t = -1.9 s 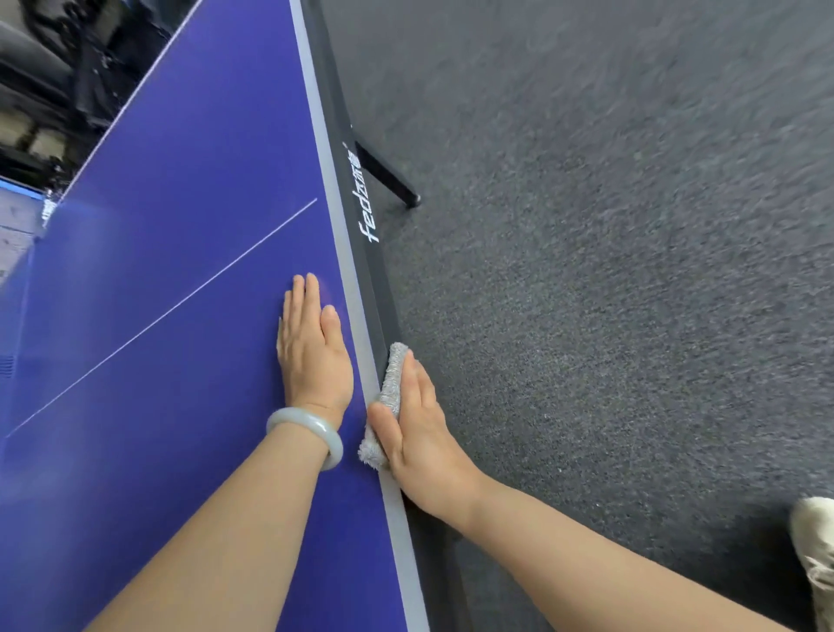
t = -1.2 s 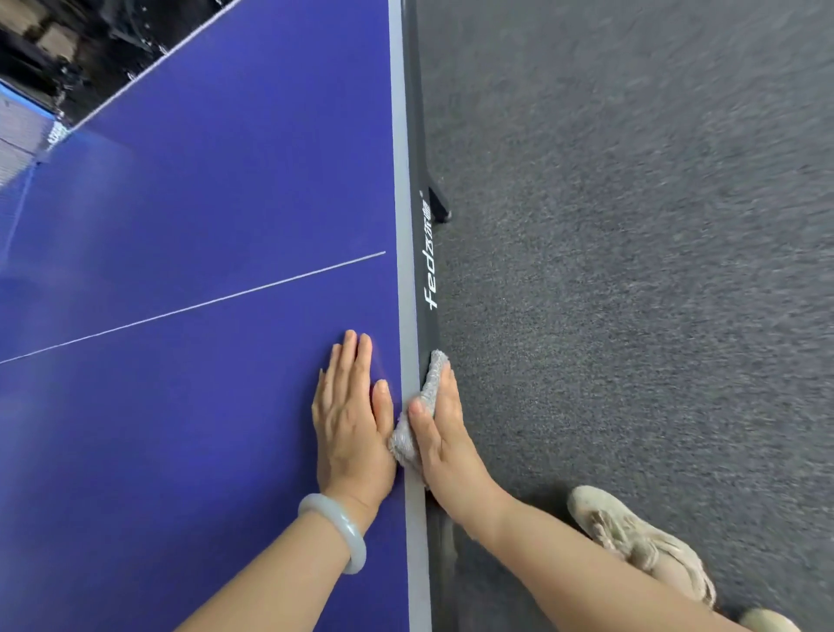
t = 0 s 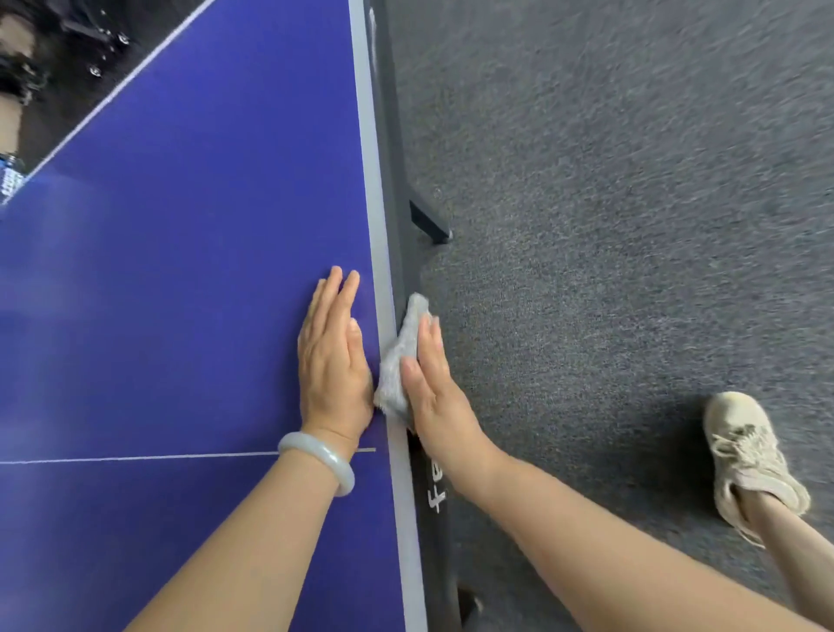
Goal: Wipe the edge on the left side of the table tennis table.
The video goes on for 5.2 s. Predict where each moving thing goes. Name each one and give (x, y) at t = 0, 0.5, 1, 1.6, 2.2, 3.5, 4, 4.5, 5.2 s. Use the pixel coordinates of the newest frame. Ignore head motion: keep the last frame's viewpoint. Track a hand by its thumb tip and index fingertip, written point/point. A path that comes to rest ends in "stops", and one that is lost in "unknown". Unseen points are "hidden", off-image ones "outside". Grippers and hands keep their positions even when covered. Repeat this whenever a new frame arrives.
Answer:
gray cleaning cloth: (401, 358) (414, 413) (402, 334) (385, 159) (384, 157) outside outside (370, 36) (374, 99)
left hand: (344, 321)/(349, 277) (351, 316)/(354, 272) (350, 315)/(352, 272) (349, 319)/(351, 279) (315, 92)/(317, 67) (329, 49)/(326, 26) (325, 37)/(326, 19) (330, 55)/(326, 30) (328, 53)/(325, 24)
right hand: (406, 359)/(427, 312) (416, 421)/(428, 362) (406, 338)/(417, 287) (359, 159)/(395, 119) (361, 165)/(396, 113) outside outside (360, 35)/(377, 9) (367, 103)/(382, 59)

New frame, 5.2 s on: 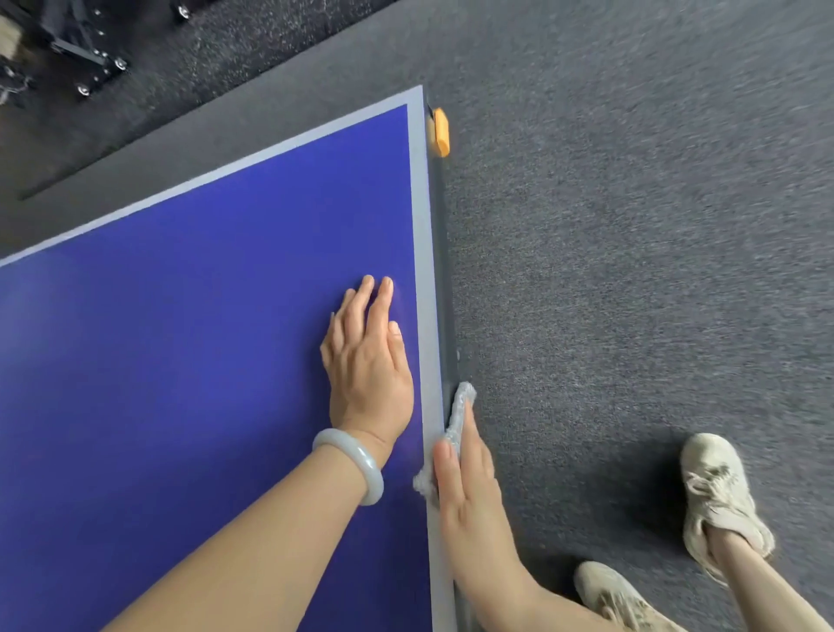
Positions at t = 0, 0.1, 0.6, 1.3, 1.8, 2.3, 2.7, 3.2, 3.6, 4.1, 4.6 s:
gray cleaning cloth: (450, 438) (448, 429) (455, 498) (456, 489) outside outside outside outside outside outside outside
left hand: (385, 322)/(383, 282) (386, 322)/(384, 281) (377, 327)/(383, 297) outside/(353, 598) outside/(348, 599) outside/(347, 594) outside/(351, 591) outside outside outside outside
right hand: (440, 438)/(461, 383) (433, 424)/(433, 377) (421, 499)/(458, 433) (429, 498)/(470, 437) outside outside outside outside outside outside outside

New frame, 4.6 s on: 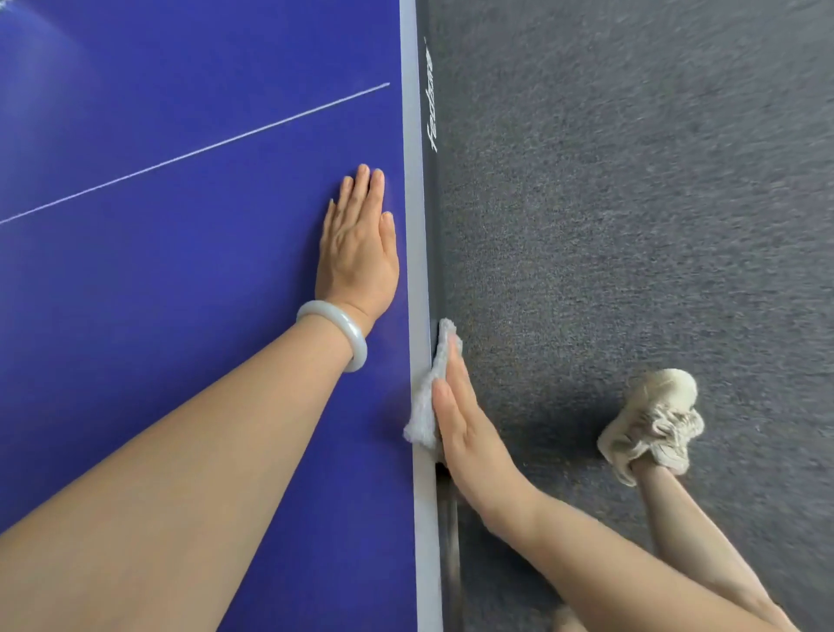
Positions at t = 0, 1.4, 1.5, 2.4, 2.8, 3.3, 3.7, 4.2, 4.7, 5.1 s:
gray cleaning cloth: (431, 388) (446, 617) outside outside outside (454, 524) (448, 414) (443, 384) (436, 225) (422, 54)
left hand: (377, 212)/(370, 170) (389, 495)/(374, 433) (388, 492)/(374, 432) (384, 488)/(372, 431) (384, 491)/(371, 433) (390, 501)/(375, 435) (393, 501)/(376, 440) (385, 189)/(375, 148) (370, 160)/(378, 123) (373, 165)/(376, 127)
right hand: (435, 383)/(451, 331) outside/(448, 582) outside outside outside/(458, 626) (453, 520)/(450, 454) (424, 411)/(443, 349) (449, 368)/(445, 323) (433, 230)/(440, 187) (417, 71)/(427, 43)

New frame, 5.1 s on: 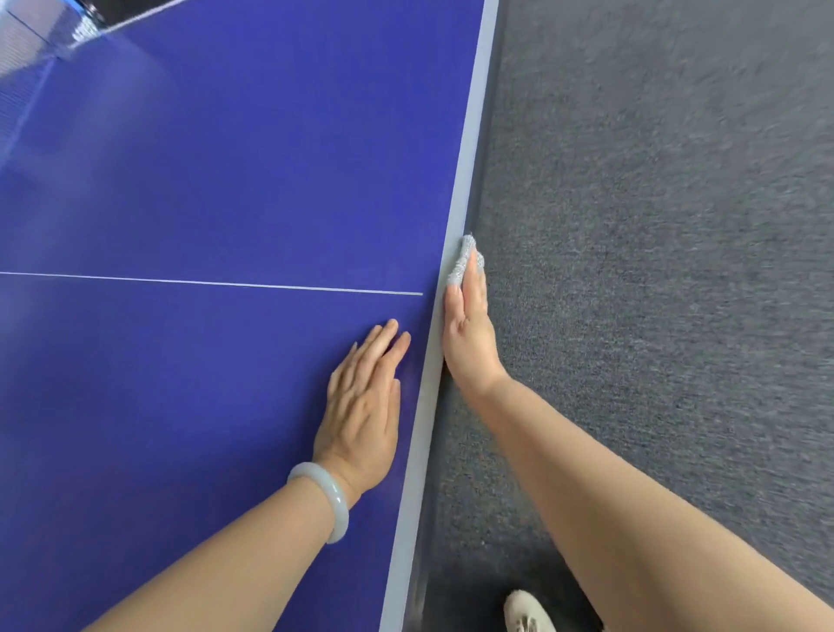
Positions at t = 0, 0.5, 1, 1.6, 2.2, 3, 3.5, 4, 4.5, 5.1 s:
gray cleaning cloth: (463, 265) (464, 277) (467, 270) (477, 154) (478, 114) (490, 43) outside outside outside outside
left hand: (388, 380)/(400, 334) (392, 383)/(403, 336) (413, 205)/(420, 185) (436, 141)/(427, 117) (433, 147)/(425, 122) outside outside outside outside outside
right hand: (453, 286)/(471, 249) (438, 264)/(474, 233) (429, 264)/(493, 242) (475, 164)/(491, 142) (468, 108)/(496, 101) (480, 35)/(500, 39) outside outside outside outside

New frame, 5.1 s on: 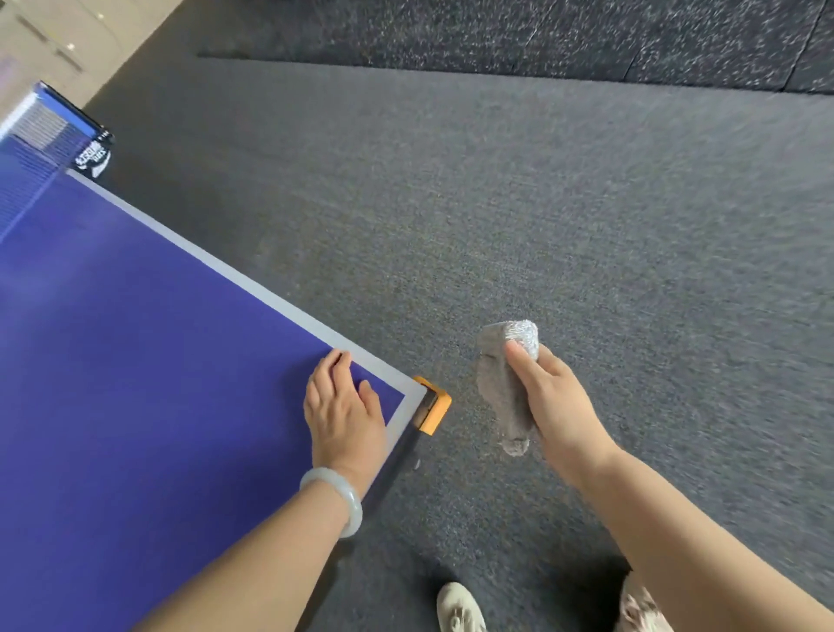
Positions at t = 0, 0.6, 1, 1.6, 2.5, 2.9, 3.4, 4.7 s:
gray cleaning cloth: (506, 382) (387, 369) (364, 354) (361, 347) (293, 311) (260, 292) (252, 285) (208, 259)
left hand: (361, 386)/(348, 358) (360, 383)/(348, 360) (364, 381)/(346, 351) (323, 360)/(321, 345) (227, 302)/(216, 288) (228, 299)/(217, 289) (229, 298)/(217, 289) (224, 290)/(223, 295)
right hand: (503, 343)/(488, 354) (384, 357)/(380, 344) (368, 355)/(359, 330) (361, 347)/(352, 324) (291, 306)/(290, 292) (258, 279)/(265, 277) (246, 270)/(252, 274) (193, 256)/(205, 266)

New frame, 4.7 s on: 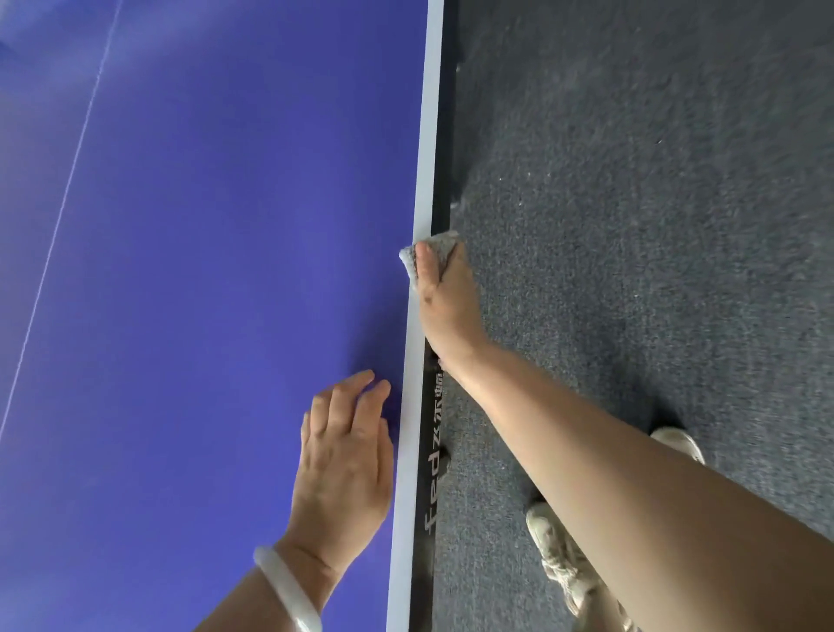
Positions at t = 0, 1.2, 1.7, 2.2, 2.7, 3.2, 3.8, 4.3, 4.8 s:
gray cleaning cloth: (433, 257) (431, 218) (434, 214) (434, 253) (438, 292) (436, 287) (438, 174) (441, 69) (438, 83)
left hand: (376, 421)/(382, 386) (389, 254)/(385, 214) (387, 257)/(386, 214) (386, 251)/(383, 217) (385, 251)/(381, 206) (387, 254)/(381, 208) (371, 212)/(385, 195) (391, 139)/(389, 104) (391, 131)/(387, 108)
right hand: (417, 246)/(424, 252) (421, 205)/(442, 179) (418, 199)/(438, 192) (413, 230)/(421, 240) (415, 282)/(423, 282) (411, 271)/(433, 265) (422, 154)/(442, 171) (422, 50)/(438, 76) (419, 72)/(424, 87)

